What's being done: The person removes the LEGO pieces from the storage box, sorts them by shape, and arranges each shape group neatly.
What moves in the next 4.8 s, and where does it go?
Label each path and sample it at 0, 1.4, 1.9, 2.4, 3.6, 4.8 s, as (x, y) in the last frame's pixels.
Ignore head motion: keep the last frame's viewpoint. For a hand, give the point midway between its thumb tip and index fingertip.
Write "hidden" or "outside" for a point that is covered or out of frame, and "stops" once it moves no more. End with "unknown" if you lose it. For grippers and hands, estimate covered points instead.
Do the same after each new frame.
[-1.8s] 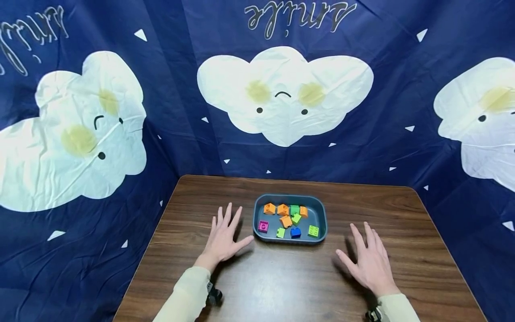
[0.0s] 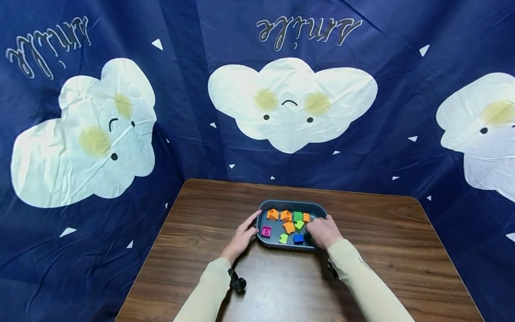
lime green square brick: hidden (285, 255) (267, 263) (262, 260) stops
right hand: (307, 238) (274, 256) (257, 265) (254, 261) (254, 264) (291, 227)

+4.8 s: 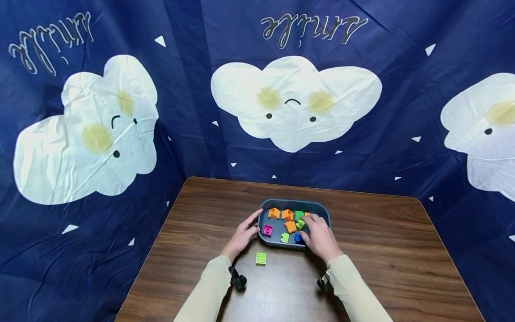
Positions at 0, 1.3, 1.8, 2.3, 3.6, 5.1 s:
lime green square brick: (300, 224) (301, 227) (302, 223) (293, 228) (276, 267) (275, 259)
right hand: (293, 226) (292, 231) (293, 224) (282, 230) (268, 268) (267, 262)

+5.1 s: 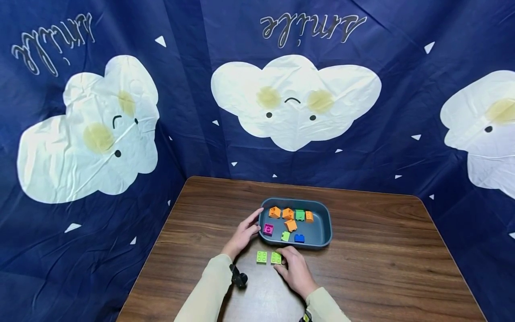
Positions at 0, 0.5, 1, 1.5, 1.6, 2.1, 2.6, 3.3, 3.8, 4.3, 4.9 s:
lime green square brick: (286, 236) (286, 236) (286, 236) (286, 236) (286, 236) (286, 236) (286, 236) (285, 236) (286, 234) (287, 232) (293, 229)
right hand: (268, 260) (268, 260) (268, 260) (270, 261) (271, 261) (279, 257) (282, 234) (277, 240) (278, 239) (280, 235) (284, 229)

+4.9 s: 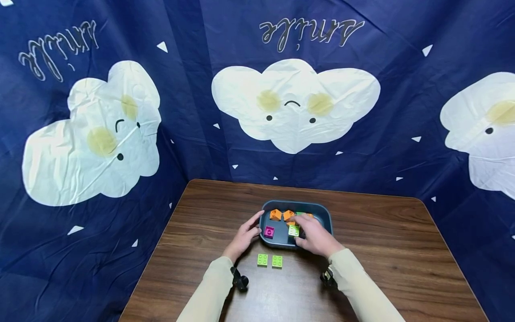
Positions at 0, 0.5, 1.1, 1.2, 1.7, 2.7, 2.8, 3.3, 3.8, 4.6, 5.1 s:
lime green square brick: (294, 231) (295, 238) (293, 262) stops
right hand: (285, 231) (287, 241) (286, 266) stops

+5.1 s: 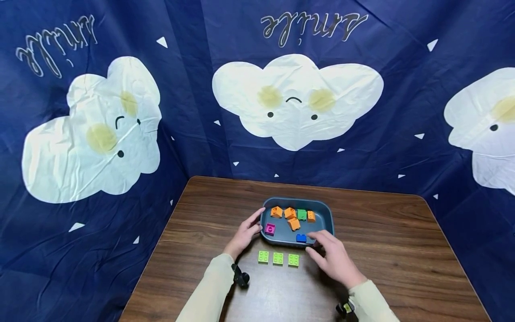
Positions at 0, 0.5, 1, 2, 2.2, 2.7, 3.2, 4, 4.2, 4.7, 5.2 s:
magenta square brick: (270, 229) (270, 229) (270, 229) (270, 229) (270, 229) (272, 228) (285, 223) (303, 237) (308, 246) (311, 262) (307, 263)
right hand: (300, 244) (298, 229) (292, 225) (262, 228) (259, 230) (262, 231) (276, 224) (291, 239) (296, 247) (301, 265) (298, 266)

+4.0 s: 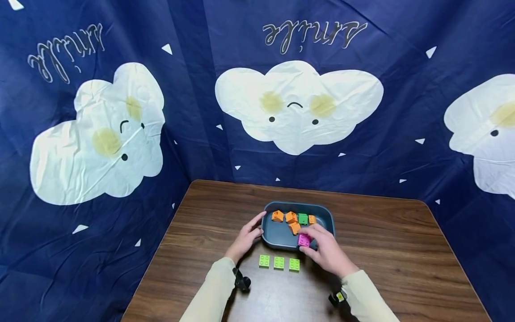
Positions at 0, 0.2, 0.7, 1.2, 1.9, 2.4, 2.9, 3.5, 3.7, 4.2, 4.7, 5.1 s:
magenta square brick: (304, 241) (309, 250) (312, 266) stops
right hand: (292, 242) (297, 251) (302, 269) (299, 270) (300, 269) (301, 269) (301, 269) (311, 272) (313, 261) (300, 231) (291, 239) (292, 244)

